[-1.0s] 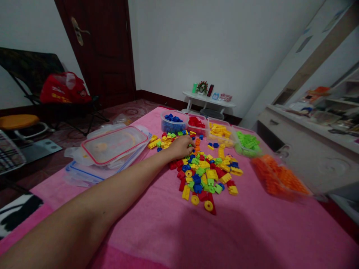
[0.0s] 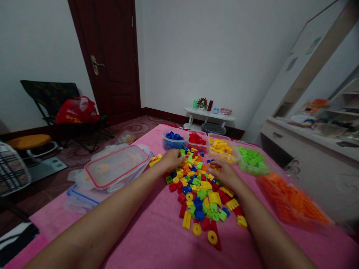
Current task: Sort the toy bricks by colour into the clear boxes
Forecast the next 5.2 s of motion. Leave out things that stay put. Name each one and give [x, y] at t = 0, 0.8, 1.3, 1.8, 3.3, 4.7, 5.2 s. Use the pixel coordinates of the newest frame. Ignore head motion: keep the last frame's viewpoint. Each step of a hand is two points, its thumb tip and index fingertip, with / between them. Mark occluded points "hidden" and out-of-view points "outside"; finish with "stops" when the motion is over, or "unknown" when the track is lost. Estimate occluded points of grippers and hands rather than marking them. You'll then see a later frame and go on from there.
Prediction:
handful of yellow bricks: hidden hidden hidden hidden [226, 170] [216, 162] [218, 167]
left hand: [185, 158]/[181, 160] [204, 155]/[199, 157] [211, 159]/[209, 154] [199, 160]/[197, 162] [206, 163]/[203, 163] [217, 161]/[218, 149] [219, 159]/[220, 149]
right hand: [209, 169]/[209, 165] [223, 161]/[221, 163] [222, 162]/[220, 165] [225, 162]/[223, 164] [228, 174]/[229, 171] [219, 151]/[212, 155] [213, 156]/[214, 157]

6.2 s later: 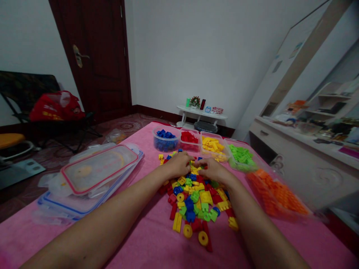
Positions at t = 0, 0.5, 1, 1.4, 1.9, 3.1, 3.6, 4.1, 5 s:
handful of green bricks: hidden hidden hidden hidden hidden [205, 173] [220, 154] [206, 160] [233, 158]
left hand: [189, 167]/[194, 163] [188, 164]/[189, 162] [202, 154]/[199, 152] [200, 147]/[197, 152] [196, 153]/[197, 154] [186, 171]/[188, 169] [183, 186]/[192, 182] [200, 155]/[204, 148] [203, 175]/[208, 169]
right hand: [202, 173]/[193, 167] [208, 167]/[207, 161] [208, 152]/[204, 154] [199, 157]/[201, 156] unknown

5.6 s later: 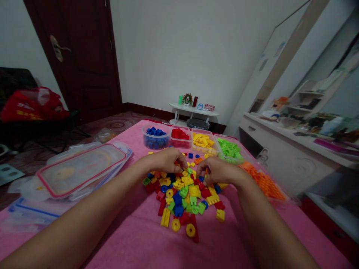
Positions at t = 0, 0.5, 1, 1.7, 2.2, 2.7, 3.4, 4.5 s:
handful of red bricks: [177, 164] [176, 164] [183, 159] [180, 157] [185, 156] [180, 128] hidden hidden
left hand: [180, 171]/[187, 170] [173, 171]/[180, 168] [184, 164]/[189, 160] [183, 149]/[188, 152] [185, 148]/[192, 153] [187, 118]/[186, 118] [187, 149]/[190, 148] [177, 158]/[182, 154]
right hand: [207, 182]/[198, 176] [202, 176]/[200, 176] [204, 185]/[198, 176] [194, 174]/[197, 176] [200, 143]/[199, 142] [220, 138]/[218, 139] [208, 160]/[204, 155] [196, 158]/[195, 157]

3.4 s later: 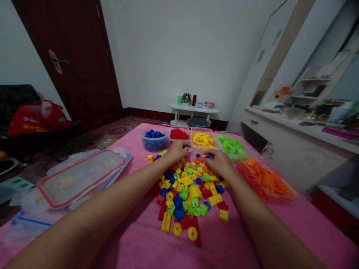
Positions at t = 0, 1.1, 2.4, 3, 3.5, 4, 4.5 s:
handful of blue bricks: hidden [178, 155] [157, 121] hidden hidden hidden hidden
large yellow brick: [195, 191] [195, 191] [195, 191] [195, 191] [195, 191] [195, 172] [202, 144]
left hand: [186, 149]/[190, 148] [176, 159]/[181, 155] [161, 116]/[162, 117] [187, 170]/[194, 169] [181, 170]/[184, 170] [180, 176]/[184, 174] [181, 174]/[183, 172]
right hand: [208, 159]/[205, 154] [196, 158]/[196, 157] [207, 132]/[205, 135] [213, 191]/[215, 188] [201, 182]/[198, 180] [199, 179]/[200, 174] [207, 143]/[202, 144]

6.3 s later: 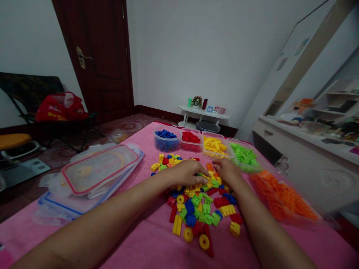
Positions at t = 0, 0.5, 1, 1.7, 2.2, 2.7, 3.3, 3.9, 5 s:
handful of small yellow bricks: hidden hidden [199, 174] [195, 158] [203, 163] [221, 145] hidden hidden hidden
left hand: [204, 179]/[208, 176] [160, 160]/[165, 158] [173, 164]/[178, 161] [184, 152]/[184, 151] [198, 155]/[205, 152] [199, 161]/[204, 159] [246, 263]/[256, 244] [197, 187]/[200, 189] [199, 149]/[203, 153]
right hand: [214, 165]/[213, 162] [202, 172]/[198, 170] [199, 179]/[192, 175] [197, 155]/[196, 158] [203, 151]/[200, 152] [230, 128]/[222, 135] [227, 170]/[224, 166] [205, 168]/[202, 165] [206, 158]/[200, 151]

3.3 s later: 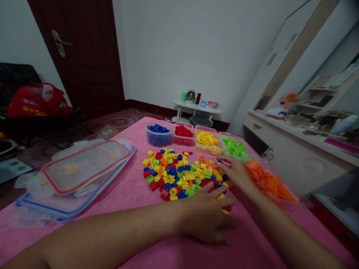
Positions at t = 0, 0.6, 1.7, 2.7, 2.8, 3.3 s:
orange bricks: hidden hidden [195, 156] [203, 158] [208, 161] [201, 164]
left hand: [234, 245]/[243, 227] [189, 180]/[193, 181] [192, 142]/[196, 146] [183, 175]/[192, 178] stops
right hand: [219, 162]/[216, 159] [198, 161]/[195, 158] [198, 151]/[193, 144] [203, 163]/[202, 159] [209, 165]/[207, 161] [206, 169]/[203, 166]

